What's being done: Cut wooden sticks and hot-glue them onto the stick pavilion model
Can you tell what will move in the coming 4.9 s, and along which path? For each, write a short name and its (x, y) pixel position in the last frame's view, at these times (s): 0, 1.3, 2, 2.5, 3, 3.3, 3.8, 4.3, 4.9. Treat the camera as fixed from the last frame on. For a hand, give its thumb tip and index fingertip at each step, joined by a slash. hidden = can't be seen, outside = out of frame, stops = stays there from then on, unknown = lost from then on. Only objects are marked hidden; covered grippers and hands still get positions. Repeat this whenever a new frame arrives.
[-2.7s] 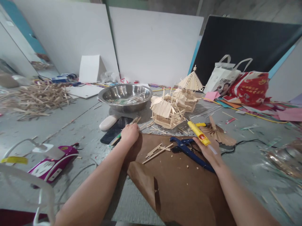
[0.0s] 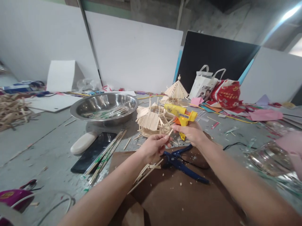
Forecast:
yellow hot glue gun: (182, 116) (185, 115) (204, 116) (214, 115) (215, 116) (214, 116) (212, 117) (210, 117) (208, 119)
short wooden stick: (169, 134) (159, 129) (158, 140) hidden hidden hidden hidden hidden hidden
left hand: (171, 137)/(172, 140) (160, 130)/(160, 132) (154, 147)/(153, 151) (164, 149)/(167, 152) unknown
right hand: (172, 127)/(174, 121) (176, 123)/(177, 118) (193, 123)/(194, 121) (203, 120)/(204, 119) (204, 122)/(204, 119) (203, 122)/(203, 120) (201, 123)/(202, 121) (200, 123)/(200, 121) (197, 124)/(198, 122)

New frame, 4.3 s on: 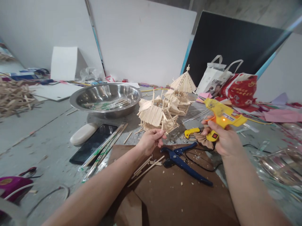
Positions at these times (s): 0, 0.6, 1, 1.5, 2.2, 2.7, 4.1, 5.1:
yellow hot glue gun: (223, 116) (220, 117) (219, 116) (219, 117) (218, 117) (219, 117) (202, 129) (205, 134)
short wooden stick: (163, 125) (162, 122) (161, 123) (162, 122) (161, 122) (161, 122) (175, 172) (162, 154)
left hand: (164, 131)/(164, 133) (161, 126)/(161, 131) (163, 128)/(161, 131) (162, 127)/(160, 131) (163, 128)/(160, 131) (161, 127)/(160, 131) (165, 179)/(168, 175) (158, 160)/(157, 165)
right hand: (209, 122)/(209, 119) (206, 123)/(207, 120) (206, 123)/(206, 120) (205, 123)/(206, 121) (205, 123)/(206, 121) (206, 123)/(206, 121) (197, 135)/(199, 136) (199, 138)/(200, 138)

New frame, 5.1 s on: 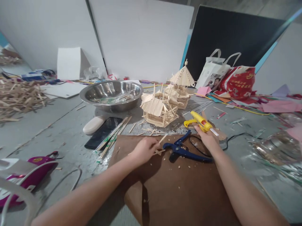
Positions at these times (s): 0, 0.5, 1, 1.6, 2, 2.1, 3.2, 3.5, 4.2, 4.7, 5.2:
short wooden stick: hidden hidden hidden hidden hidden (163, 128) (160, 112) (159, 112) (162, 111) stops
left hand: (159, 144)/(158, 149) (156, 132)/(155, 134) (160, 131)/(159, 132) (160, 132)/(159, 133) (161, 131)/(160, 133) (160, 129)/(159, 131) (160, 116)/(159, 124) (158, 116)/(158, 120) (161, 114)/(160, 120) (161, 114)/(161, 119) (162, 117)/(162, 117)

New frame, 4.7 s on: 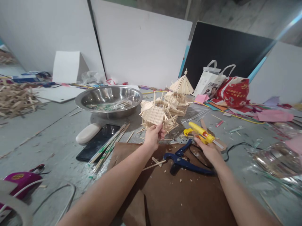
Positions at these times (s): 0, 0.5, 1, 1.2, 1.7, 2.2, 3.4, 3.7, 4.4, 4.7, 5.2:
yellow hot glue gun: (202, 132) (202, 133) (202, 133) (206, 127) (181, 110) (179, 109) (178, 108) (179, 110) (176, 113) (176, 113) (178, 109)
right hand: (197, 140)/(196, 136) (196, 139)/(196, 136) (196, 138)/(198, 136) (198, 134)/(197, 131) (177, 117)/(180, 118) (175, 116)/(177, 113) (175, 117)/(176, 113) (176, 119)/(177, 115) (173, 121)/(175, 118) (172, 121)/(175, 118) (174, 118)/(177, 116)

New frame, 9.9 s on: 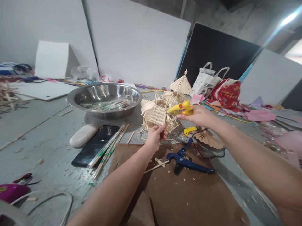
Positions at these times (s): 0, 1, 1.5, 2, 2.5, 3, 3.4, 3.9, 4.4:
yellow hot glue gun: (182, 109) (182, 109) (187, 109) (204, 125) (216, 137) (213, 141) (224, 150) stops
short wooden stick: (165, 120) (165, 121) (165, 121) (165, 121) (167, 124) (170, 144) (173, 151) hidden hidden
left hand: (166, 125)/(165, 129) (167, 128)/(164, 129) (166, 127)/(165, 131) (166, 124)/(163, 128) (170, 129)/(166, 132) (171, 152)/(166, 155) (176, 161)/(171, 163) (171, 165)/(177, 153) (169, 164)/(174, 150)

